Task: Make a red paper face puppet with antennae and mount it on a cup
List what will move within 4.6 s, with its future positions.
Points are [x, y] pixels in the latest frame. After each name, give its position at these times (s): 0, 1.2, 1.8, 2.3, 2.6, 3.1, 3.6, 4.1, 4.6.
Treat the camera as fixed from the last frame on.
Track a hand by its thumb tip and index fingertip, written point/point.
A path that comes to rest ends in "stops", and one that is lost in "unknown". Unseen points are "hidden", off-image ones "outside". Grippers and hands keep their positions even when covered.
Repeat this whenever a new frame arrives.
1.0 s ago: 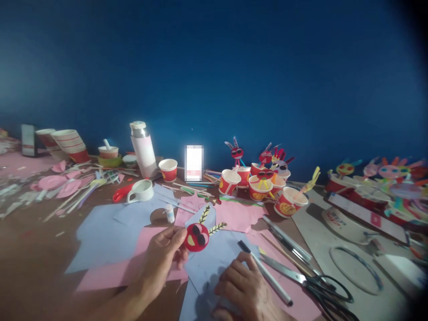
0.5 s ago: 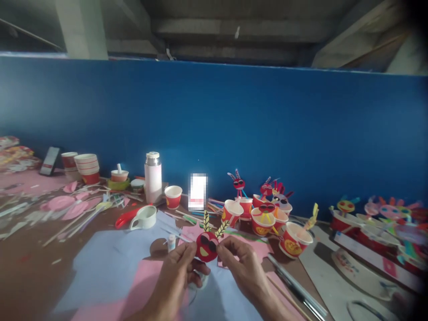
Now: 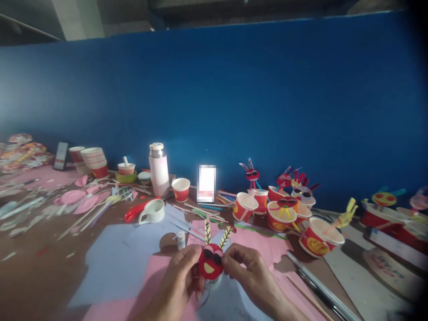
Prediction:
red paper face with yellow antennae: [211, 261] [211, 263] [211, 263] [217, 269] stops
left hand: [201, 246]/[204, 266] [206, 251]/[212, 269] [208, 252]/[212, 270] [214, 260]/[219, 273] [216, 261]/[219, 279] [216, 260]/[221, 273] [214, 260]/[215, 279] [215, 258]/[219, 269] [215, 263]/[217, 279]
right hand: [224, 257]/[226, 273] [220, 253]/[223, 272] [221, 256]/[222, 274] [229, 247]/[228, 266] [226, 248]/[228, 263] [227, 247]/[228, 264] [223, 252]/[224, 263] [224, 249]/[220, 259] [223, 252]/[222, 267]

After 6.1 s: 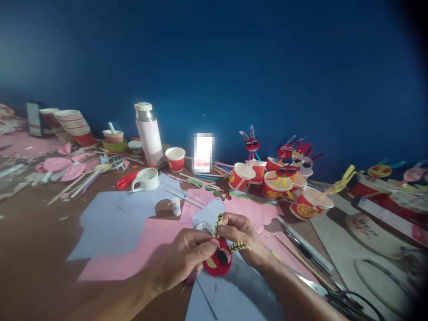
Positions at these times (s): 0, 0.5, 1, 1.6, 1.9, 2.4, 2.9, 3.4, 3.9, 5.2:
red paper face with yellow antennae: [218, 256] [218, 255] [220, 258] [218, 257] [218, 258] [212, 250] [207, 237] [210, 239] [208, 243] [210, 243]
left hand: [219, 242]/[215, 261] [221, 241]/[218, 261] [218, 244]/[217, 261] [220, 245]/[219, 262] [219, 244]/[220, 259] [212, 236]/[210, 249] [207, 225]/[203, 238] [210, 230]/[209, 242] [208, 229]/[200, 239] [209, 233]/[205, 235]
right hand: [218, 227]/[224, 235] [219, 226]/[226, 234] [222, 226]/[226, 234] [223, 227]/[226, 234] [223, 227]/[226, 235] [239, 208]/[219, 230] [210, 225]/[210, 229] [211, 224]/[214, 231] [209, 229]/[211, 235] [209, 230]/[212, 234]

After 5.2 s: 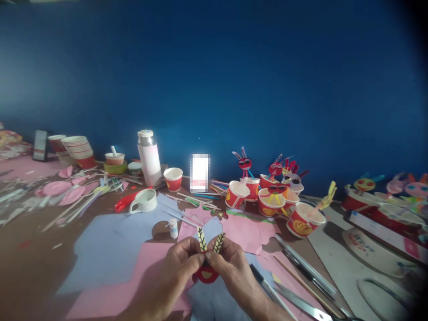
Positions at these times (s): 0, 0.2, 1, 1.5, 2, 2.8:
red paper face with yellow antennae: [207, 267] [203, 262] [202, 258] [207, 249] [204, 244] [208, 235]
left hand: [206, 255]/[203, 258] [201, 249]/[200, 254] [194, 242]/[193, 248] [197, 242]/[197, 252] [198, 240]/[194, 245] [191, 239]/[184, 270]
right hand: [206, 252]/[209, 257] [206, 248]/[208, 251] [211, 249]/[216, 254] [216, 242]/[220, 249] [221, 240]/[219, 249] [218, 239]/[221, 251]

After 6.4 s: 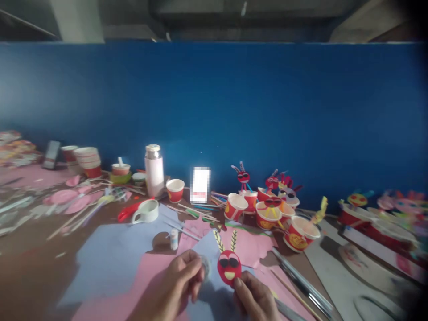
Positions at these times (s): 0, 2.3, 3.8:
red paper face with yellow antennae: [229, 267] [218, 284] [228, 267]
left hand: [200, 256]/[202, 276] [209, 269]/[204, 282] [198, 247]/[190, 276]

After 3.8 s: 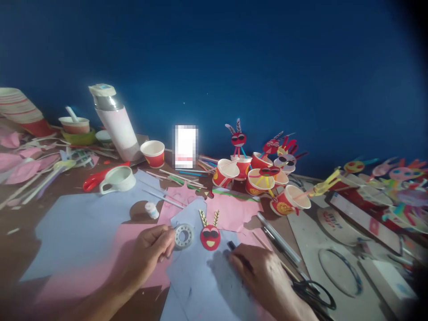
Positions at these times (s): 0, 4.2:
left hand: [176, 227]/[165, 256] [120, 226]/[122, 208]
right hand: [231, 253]/[234, 262] [248, 242]/[245, 250]

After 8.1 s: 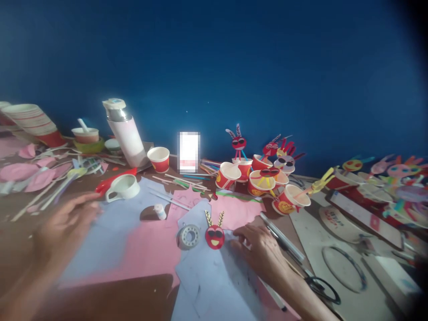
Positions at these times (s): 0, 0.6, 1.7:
red paper face with yellow antennae: [215, 236] [213, 238] [216, 255]
right hand: [235, 239]/[235, 239] [221, 240]/[223, 235] [226, 256]/[227, 256]

